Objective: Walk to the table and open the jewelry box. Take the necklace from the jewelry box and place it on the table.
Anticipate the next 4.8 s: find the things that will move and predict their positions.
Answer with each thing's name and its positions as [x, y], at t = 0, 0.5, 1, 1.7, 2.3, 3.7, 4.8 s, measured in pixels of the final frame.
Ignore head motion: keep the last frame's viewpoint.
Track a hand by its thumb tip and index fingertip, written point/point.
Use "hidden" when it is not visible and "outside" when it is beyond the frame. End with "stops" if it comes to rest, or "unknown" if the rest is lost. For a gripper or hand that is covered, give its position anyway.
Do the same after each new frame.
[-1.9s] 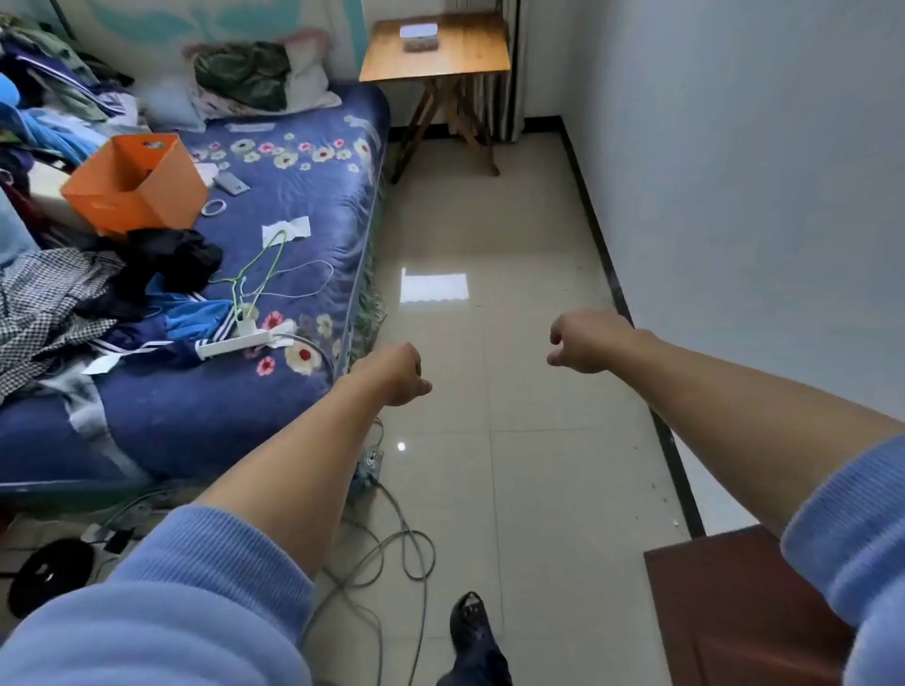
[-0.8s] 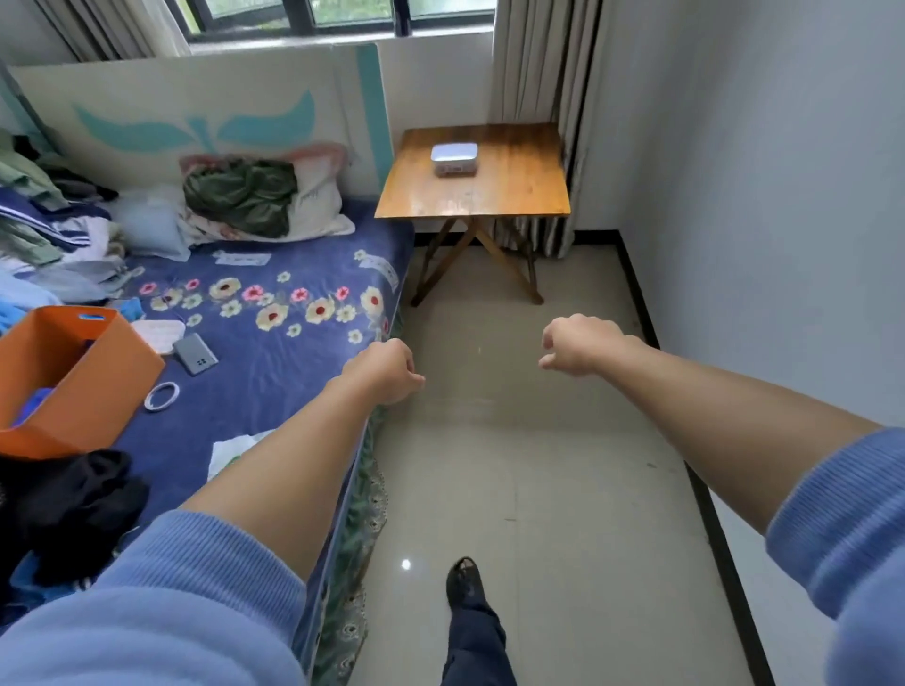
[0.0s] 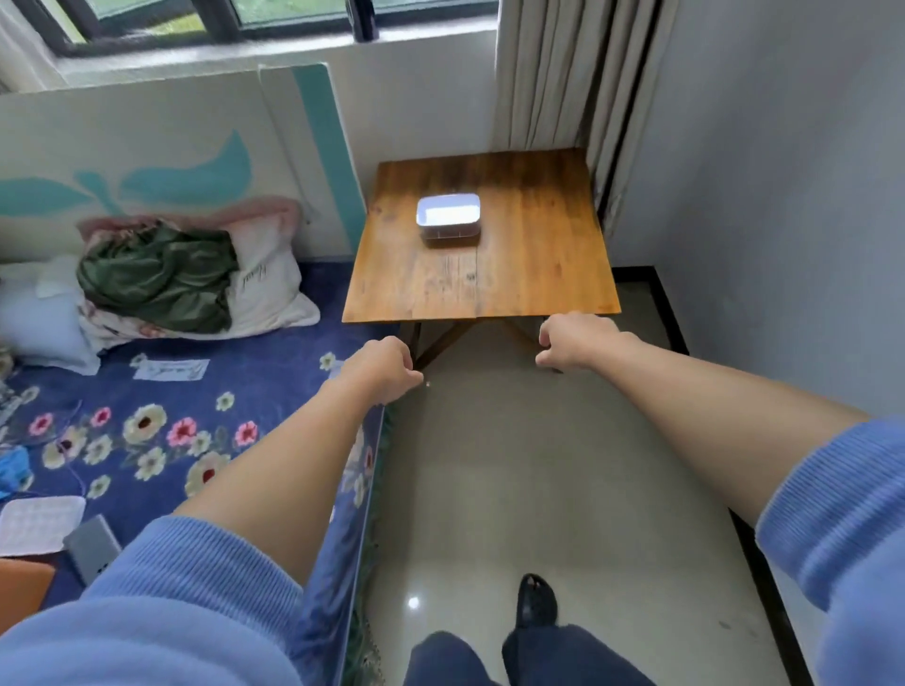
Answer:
silver necklace with small pendant: hidden hidden hidden hidden [454, 225] [456, 196] [468, 173]
left hand: [421, 372]/[411, 379] [410, 241]/[401, 247] [415, 210]/[409, 214] [416, 203]/[418, 204] [418, 219]/[419, 226] [417, 208]/[415, 211] [461, 201]/[461, 202]
right hand: [542, 357]/[546, 349] [487, 231]/[498, 228] [476, 202]/[483, 201] [464, 205]/[472, 191] [473, 176]/[477, 166] [467, 212]/[465, 211] [491, 202]/[492, 206]

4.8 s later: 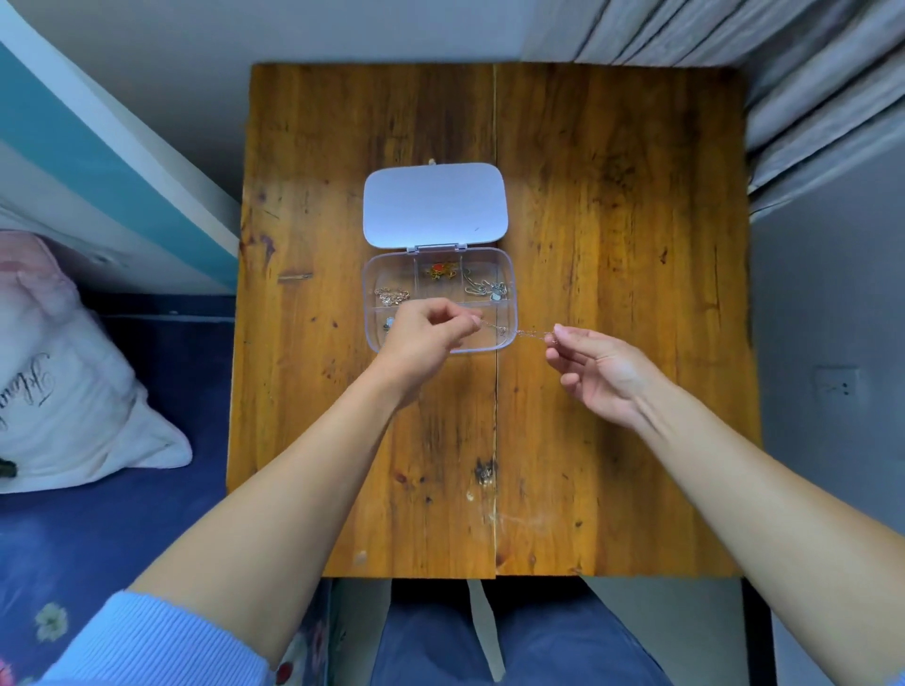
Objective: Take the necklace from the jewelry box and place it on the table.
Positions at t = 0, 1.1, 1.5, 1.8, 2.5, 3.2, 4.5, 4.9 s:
silver necklace with small pendant: [512, 331] [247, 396] [230, 441] [225, 448] [225, 462] stops
silver necklace with pale oval pendant: [390, 324] [390, 324] [390, 324] [390, 324] [387, 343] [396, 342] [442, 302] [344, 394]
left hand: [475, 322]/[475, 336] [278, 372]/[286, 373] [275, 354]/[280, 355] [283, 353]/[288, 349] [361, 257]/[352, 279] [371, 261]/[364, 282] [362, 264]/[373, 295] [303, 312]/[318, 310]
right hand: [548, 332]/[549, 335] [365, 389]/[368, 382] [287, 497]/[279, 506] [267, 511]/[269, 526] [381, 313]/[402, 314] [411, 324]/[416, 324] [535, 327]/[534, 322] [392, 471]/[392, 471]

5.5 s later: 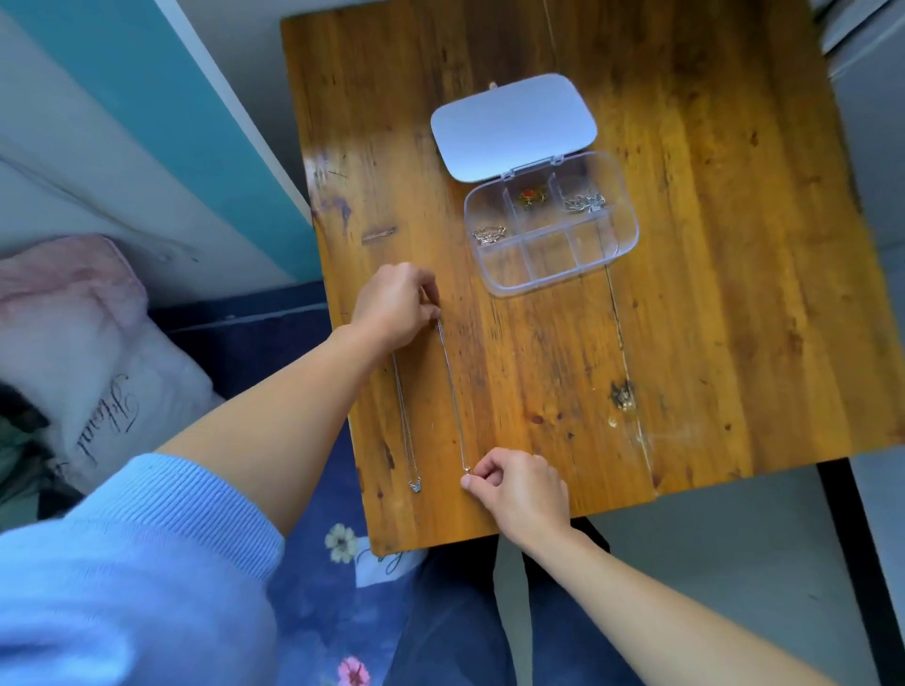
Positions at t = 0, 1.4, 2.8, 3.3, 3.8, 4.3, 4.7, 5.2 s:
silver necklace with pale oval pendant: [452, 393] [487, 409] stops
thin rose-gold necklace with flower pendant: [491, 236] [510, 231] [615, 199] [566, 245] [516, 389] [517, 399] stops
left hand: [438, 308]/[436, 300] [476, 229]/[474, 224] [579, 213]/[572, 223] [486, 214]/[491, 215] [476, 308]/[478, 302] [490, 306]/[480, 306] [465, 240]/[462, 252] [470, 224]/[468, 231]
right hand: [460, 471]/[475, 475] [564, 230]/[561, 232] [668, 179]/[669, 167] [661, 260]/[646, 259] [559, 469]/[554, 470] [522, 475]/[544, 488] [591, 326]/[602, 335] [540, 184]/[537, 191]

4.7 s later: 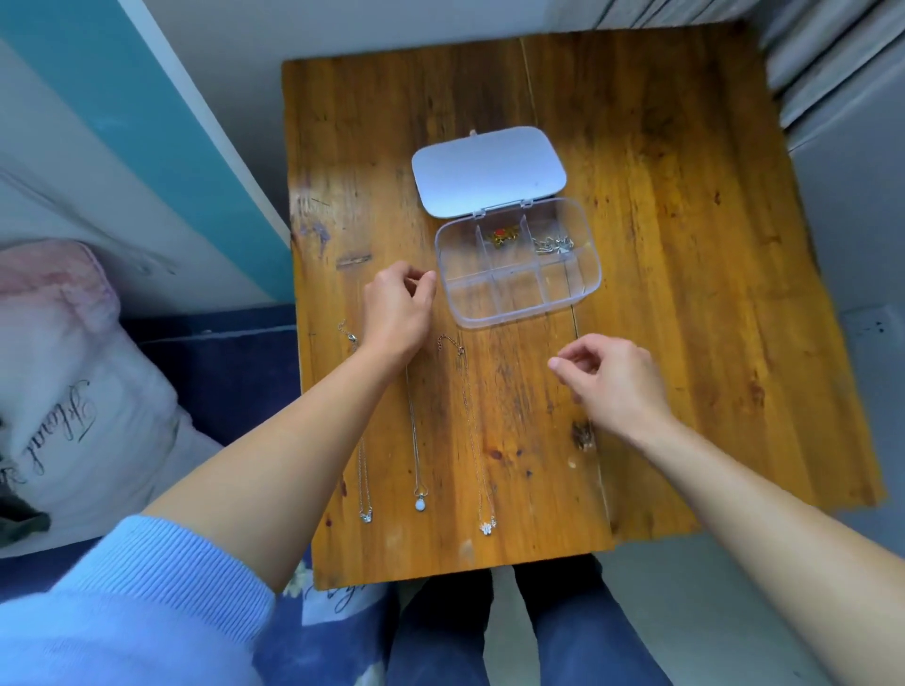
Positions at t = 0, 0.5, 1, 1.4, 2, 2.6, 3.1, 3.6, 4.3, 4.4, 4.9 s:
gold necklace with red pendant: [503, 235] [497, 237] [496, 250] [506, 249] [513, 251] [585, 228] [574, 207] [524, 327] [520, 421] [519, 423] [520, 434]
left hand: [430, 269]/[428, 281] [438, 255]/[437, 262] [441, 254]/[438, 259] [441, 254]/[440, 259] [439, 255]/[438, 261] [556, 243]/[555, 232] [499, 184]/[513, 214] [452, 274]/[459, 272] [488, 344]/[490, 346] [486, 344]/[484, 351] [498, 312]/[484, 315]
right hand: [549, 360]/[559, 370] [508, 223]/[507, 229] [496, 240]/[506, 238] [514, 223]/[515, 225] [519, 238]/[530, 236] [623, 215]/[613, 209] [644, 210]/[649, 202] [601, 384]/[600, 377] [535, 502]/[546, 508] [534, 502]/[547, 510] [605, 329]/[606, 324]

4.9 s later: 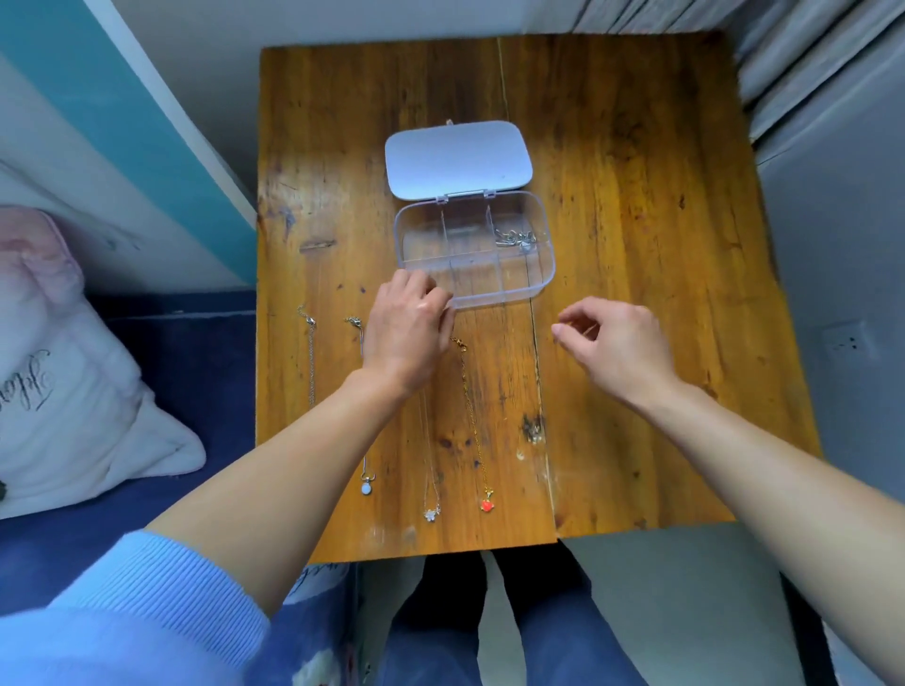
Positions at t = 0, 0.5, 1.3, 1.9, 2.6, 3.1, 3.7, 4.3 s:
silver necklace with round pendant and knotted chain: [516, 240] [506, 236] [508, 236] [567, 230] [601, 192] [552, 247] [511, 414] [515, 414]
left hand: [450, 303]/[439, 306] [459, 290]/[451, 309] [457, 292]/[450, 307] [528, 235]/[527, 228] [561, 196]/[563, 213] [466, 266]/[467, 279] [479, 335]/[483, 338] [504, 330]/[484, 331]
right hand: [553, 325]/[556, 320] [531, 229]/[531, 240] [519, 236]/[519, 238] [612, 220]/[602, 219] [645, 182]/[633, 179] [643, 224]/[635, 219] [524, 487]/[535, 501] [521, 487]/[535, 500]

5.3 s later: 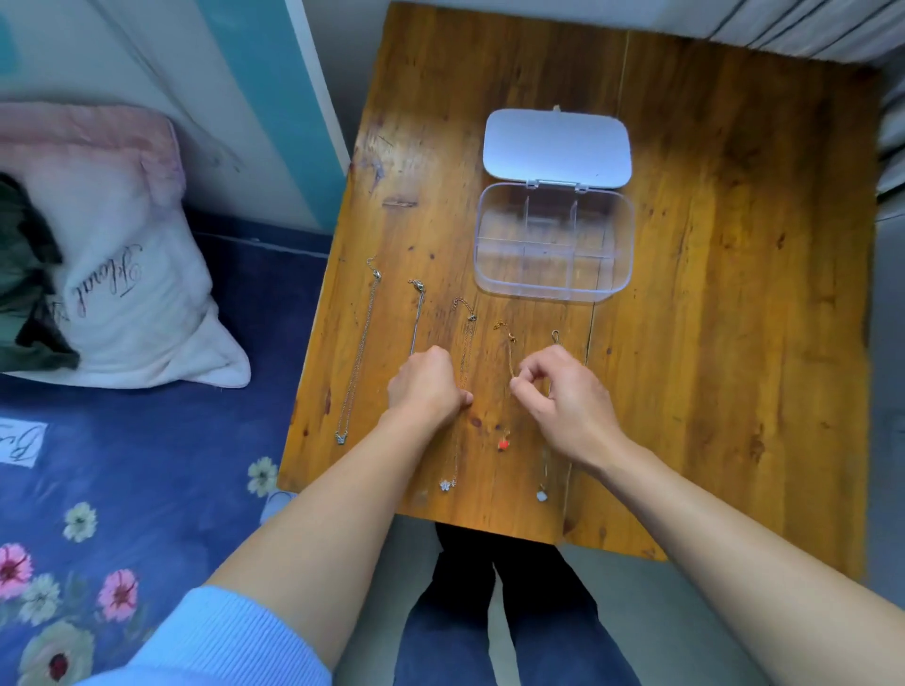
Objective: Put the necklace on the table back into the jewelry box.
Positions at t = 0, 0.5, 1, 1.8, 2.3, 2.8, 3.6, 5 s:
thin rose-gold necklace with flower pendant: [460, 403] [460, 403] [456, 358] [501, 279] [510, 249] [515, 226] [498, 261] [490, 265]
gold necklace with red pendant: [511, 382] [532, 213] [507, 220] [503, 228] stops
silver necklace with round pendant and knotted chain: [546, 467] [546, 467] [546, 467] [546, 467] [546, 467] [546, 467] [546, 467] [582, 209]
left hand: [474, 396]/[446, 383] [479, 393]/[450, 387] [457, 391]/[452, 394] [470, 228]/[473, 229] [489, 193]/[488, 193] [497, 173]/[500, 175] [498, 242]/[485, 245] [487, 245]/[473, 251]
right hand: [516, 380]/[524, 393] [550, 145]/[547, 146] [504, 179]/[502, 188] [632, 216]/[632, 205] [631, 218]/[626, 210] [627, 219]/[623, 210] [617, 299]/[617, 306] [658, 119]/[651, 134]

